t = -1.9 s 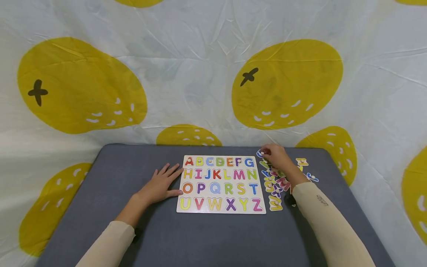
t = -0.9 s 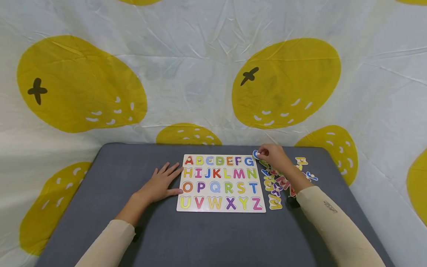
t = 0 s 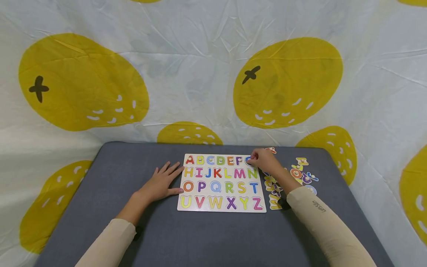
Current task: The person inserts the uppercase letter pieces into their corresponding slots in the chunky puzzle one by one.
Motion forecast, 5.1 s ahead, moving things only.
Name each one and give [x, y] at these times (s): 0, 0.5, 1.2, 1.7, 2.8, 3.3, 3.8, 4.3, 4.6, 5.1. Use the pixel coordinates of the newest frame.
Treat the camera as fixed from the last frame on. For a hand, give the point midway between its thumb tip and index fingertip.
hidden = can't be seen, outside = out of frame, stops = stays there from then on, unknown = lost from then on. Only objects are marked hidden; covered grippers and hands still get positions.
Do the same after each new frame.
yellow letter H piece: [302, 161] [302, 161] [302, 161] hidden [301, 161] [293, 159] [273, 161] [251, 166] [234, 168] [210, 169]
right hand: [254, 162] [254, 163] [267, 159] [294, 156] [306, 160] [298, 159] [279, 161] [255, 165] [239, 168] [213, 171]

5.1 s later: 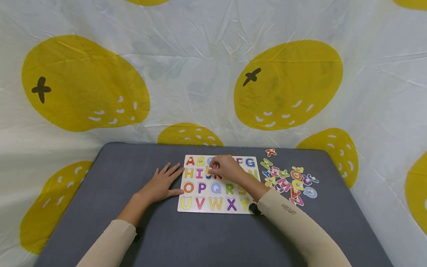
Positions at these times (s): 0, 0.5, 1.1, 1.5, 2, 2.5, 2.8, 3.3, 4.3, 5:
yellow letter H piece: [211, 170] [190, 171] stops
pink letter I piece: [276, 171] [276, 171] [276, 171] [276, 171] [276, 171] [276, 171] [276, 171] [276, 171] [273, 169] [247, 170]
right hand: [213, 172] [196, 173] [191, 174] [193, 172] [214, 163] [241, 162] [261, 164] [282, 170] [277, 170] [251, 169]

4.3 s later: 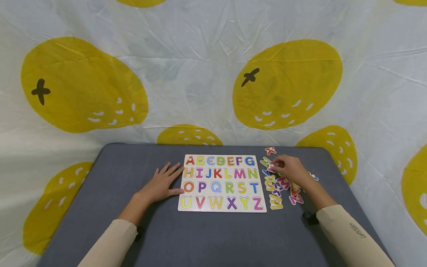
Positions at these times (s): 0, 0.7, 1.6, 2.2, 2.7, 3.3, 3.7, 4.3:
pink letter I piece: [272, 168] [246, 169] [206, 173] [199, 173] stops
right hand: [276, 168] [250, 168] [208, 172] [202, 174] [205, 172] [231, 168] [261, 168] [298, 171]

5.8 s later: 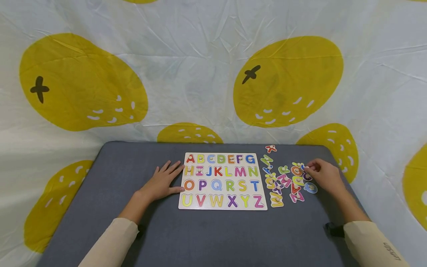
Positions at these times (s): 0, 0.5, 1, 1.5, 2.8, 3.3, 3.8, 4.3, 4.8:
blue letter J piece: [305, 169] [293, 166] [285, 167] [268, 168] [210, 172] stops
right hand: [312, 169] [299, 168] [291, 168] [273, 168] [213, 172] [213, 171] [230, 162] [245, 159] [251, 158]

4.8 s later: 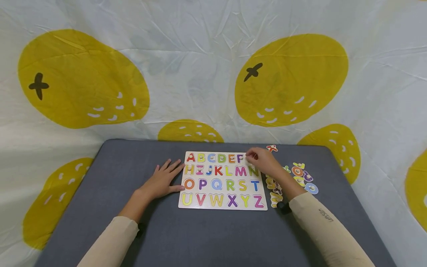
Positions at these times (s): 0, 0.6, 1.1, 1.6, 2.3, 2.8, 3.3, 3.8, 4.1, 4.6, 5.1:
red letter K piece: [272, 148] [271, 149] [271, 149] [268, 148] [239, 161] [223, 169] [217, 171] stops
right hand: [252, 158] [276, 146] [277, 149] [273, 148] [242, 162] [225, 169] [220, 171] [220, 172] [221, 171] [239, 164] [267, 161]

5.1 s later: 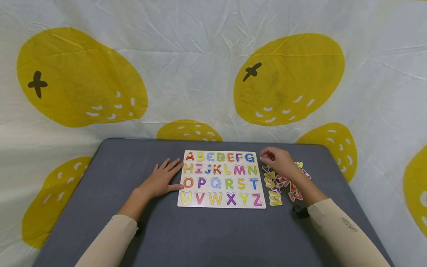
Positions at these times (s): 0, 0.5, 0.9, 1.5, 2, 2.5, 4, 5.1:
yellow-green letter L piece: [299, 164] [299, 164] [299, 164] [299, 164] [299, 164] [297, 163] [262, 160] [227, 169]
right hand: [266, 158] [281, 161] [292, 164] [300, 172] [315, 171] [303, 164] [266, 163] [231, 170]

